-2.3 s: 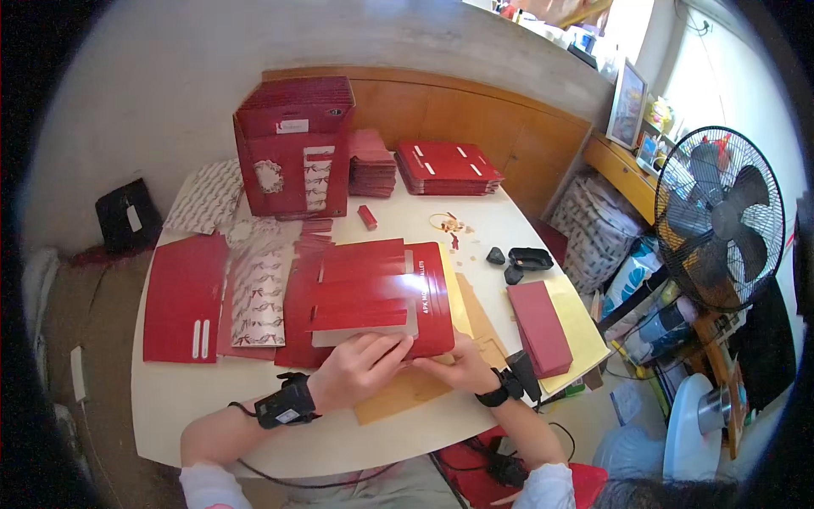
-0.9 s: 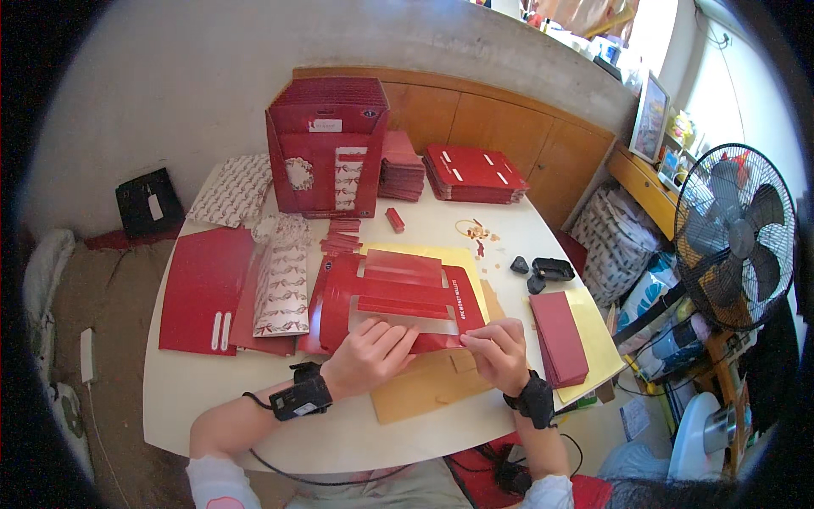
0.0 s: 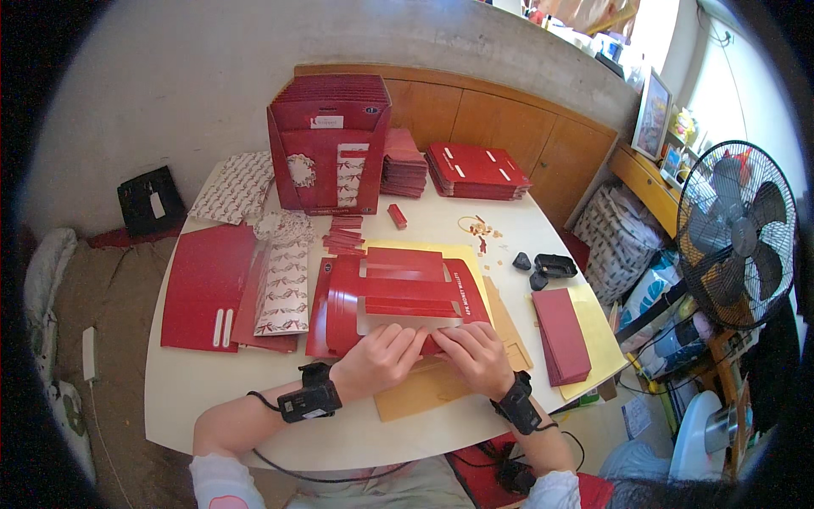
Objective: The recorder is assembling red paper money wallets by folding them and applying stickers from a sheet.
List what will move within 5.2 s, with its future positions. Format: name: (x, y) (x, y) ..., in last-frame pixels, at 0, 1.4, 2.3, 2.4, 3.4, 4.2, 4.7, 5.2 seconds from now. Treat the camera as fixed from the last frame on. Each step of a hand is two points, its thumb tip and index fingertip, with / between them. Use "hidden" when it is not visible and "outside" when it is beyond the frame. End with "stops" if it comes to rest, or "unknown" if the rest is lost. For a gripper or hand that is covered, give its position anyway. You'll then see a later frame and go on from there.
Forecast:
red money wallet backing card with slotted-in envelopes: (399, 305) (409, 305) (424, 301) (424, 301) (448, 298) (449, 300) (446, 305) (451, 301)
left hand: (411, 354)/(420, 329) (408, 358)/(416, 336) (405, 357)/(414, 338) (405, 358)/(413, 339) (400, 348)/(403, 307) (399, 348)/(410, 316) unknown
right hand: (448, 354)/(436, 331) (456, 359)/(443, 342) (441, 363)/(433, 348) (441, 363)/(433, 348) (431, 352)/(429, 330) (431, 355)/(428, 329) (426, 358)/(421, 334) (435, 355)/(429, 333)

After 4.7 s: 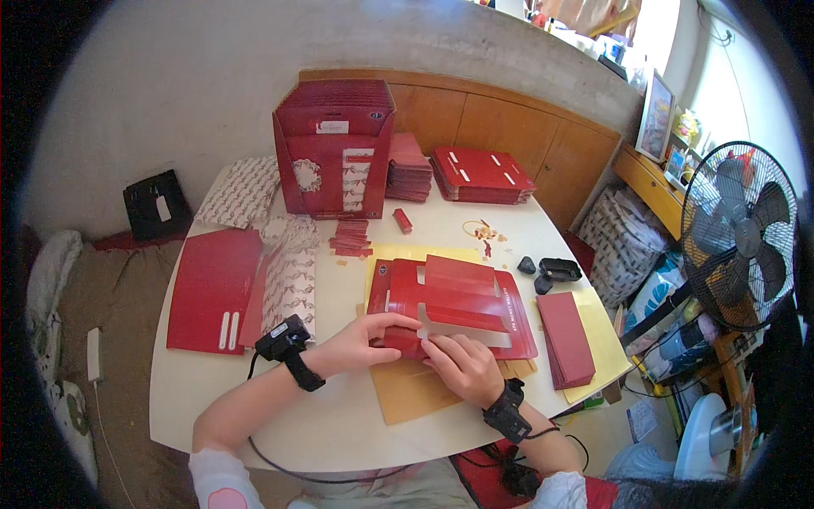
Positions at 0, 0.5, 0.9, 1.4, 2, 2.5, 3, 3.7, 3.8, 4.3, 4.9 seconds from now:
red money wallet backing card with slotted-in envelopes: (450, 309) (456, 305) (445, 313) (437, 311) (415, 294) (423, 287) (424, 284) (421, 296) (421, 297) (420, 304) (431, 330)
right hand: (431, 362)/(426, 338) (440, 359)/(433, 337) (441, 367)/(431, 348) (442, 368)/(432, 349) (493, 334)/(483, 319) (508, 325)/(500, 311) (513, 319)/(508, 309) (502, 319)/(506, 305) (500, 322)/(505, 306) (499, 330)/(495, 326) (511, 313)/(514, 297)

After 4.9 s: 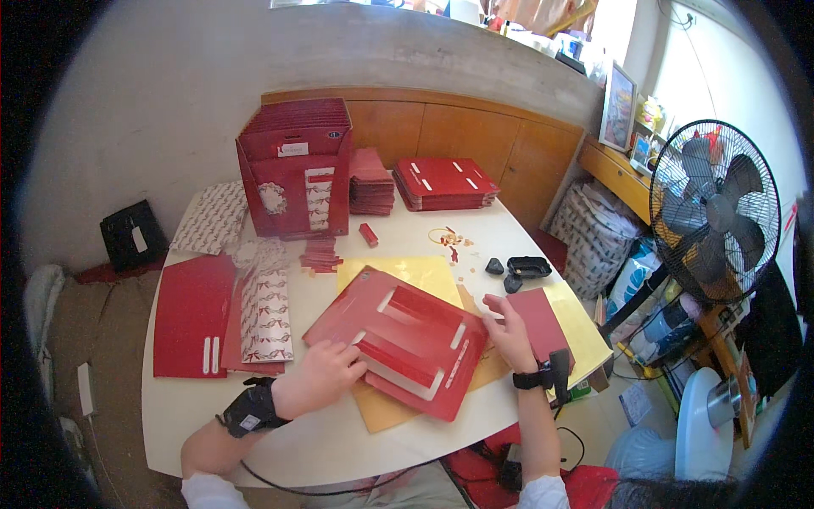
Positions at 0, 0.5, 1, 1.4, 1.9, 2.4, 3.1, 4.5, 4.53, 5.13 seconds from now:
red money wallet backing card with slotted-in envelopes: (402, 338) (393, 341) (395, 330) (398, 319) (401, 316) (400, 317) (400, 318) (408, 317) stops
left hand: (343, 379)/(358, 365) (340, 351)/(323, 348) (335, 327)/(333, 315) (331, 316)/(343, 312) (335, 317)/(345, 319) (334, 317)/(346, 319) (334, 317)/(345, 318) (345, 335)/(349, 318) stops
right hand: (481, 315)/(483, 298) (452, 337)/(458, 325) (448, 335)/(456, 327) (459, 321)/(457, 324) (465, 321)/(460, 325) stops

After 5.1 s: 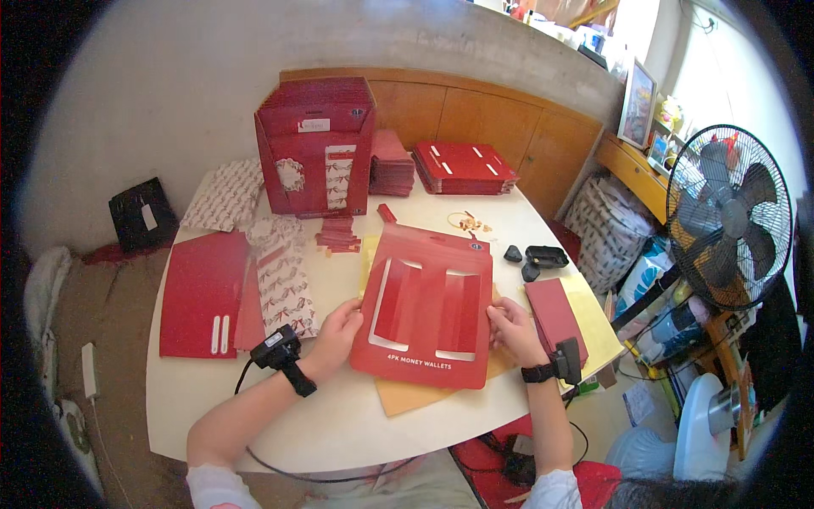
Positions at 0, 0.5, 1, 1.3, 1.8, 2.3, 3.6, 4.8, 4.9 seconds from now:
red money wallet backing card with slotted-in envelopes: (426, 305) (426, 304) (428, 305) (428, 310) (429, 308) (429, 308) (430, 308) (444, 288) (444, 286)
left hand: (360, 312)/(369, 301) (355, 313)/(366, 301) (357, 315)/(368, 303) (355, 315)/(364, 305) (361, 318)/(370, 305) (362, 317)/(371, 307) (364, 315)/(373, 303) (378, 319)/(374, 328) (372, 315)/(364, 325)
right hand: (488, 307)/(483, 311) (488, 306)/(485, 306) (492, 312)/(488, 311) (492, 316)/(489, 315) (489, 316)/(482, 315) (492, 317)/(484, 316) (494, 314)/(486, 311) (506, 316)/(498, 290) (510, 314)/(503, 288)

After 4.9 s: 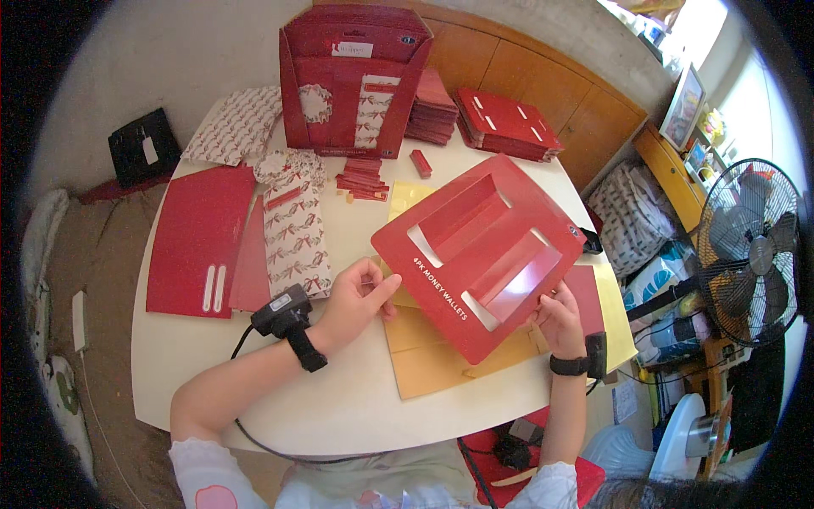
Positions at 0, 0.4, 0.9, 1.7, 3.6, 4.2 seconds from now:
red money wallet backing card with slotted-in envelopes: (480, 255) (468, 262) (482, 272) (473, 263) (472, 254) (472, 253)
left hand: (394, 277)/(383, 287) (403, 283)/(411, 287) (387, 274)/(388, 290) (420, 339)/(429, 321) (427, 323)/(445, 296) (430, 322)/(447, 295)
right hand: (543, 296)/(538, 265) (535, 303)/(528, 270) (553, 293)/(537, 269) (500, 310)/(514, 291) (479, 330)/(495, 299) (476, 330)/(490, 300)

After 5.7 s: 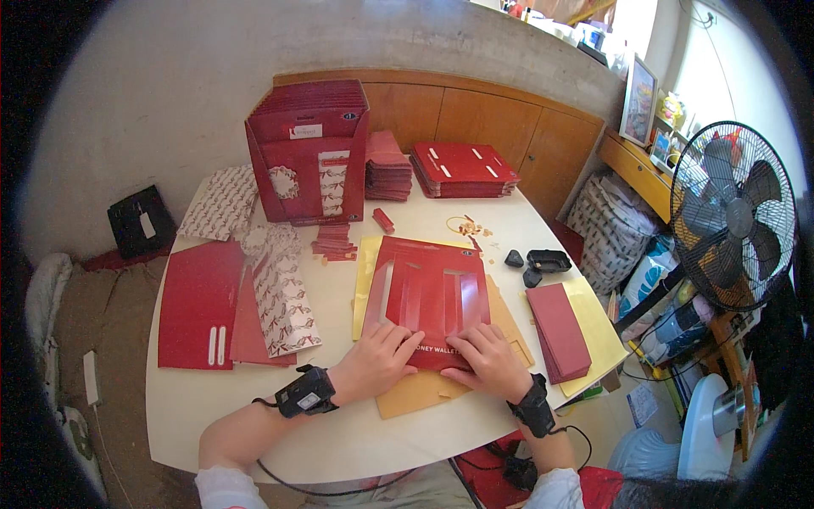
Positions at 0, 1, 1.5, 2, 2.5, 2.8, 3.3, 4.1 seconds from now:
left hand: (412, 371)/(420, 334) (410, 362)/(421, 335) (403, 361)/(421, 336) (401, 354)/(420, 340) (413, 362)/(428, 346) (417, 364)/(425, 350) (404, 363)/(417, 347) (384, 339)/(395, 330)
right hand: (447, 370)/(451, 340) (454, 361)/(452, 334) (463, 353)/(458, 332) (469, 353)/(459, 336) (457, 363)/(443, 344) (458, 366)/(444, 347) (465, 361)/(453, 342) (475, 345)/(474, 326)

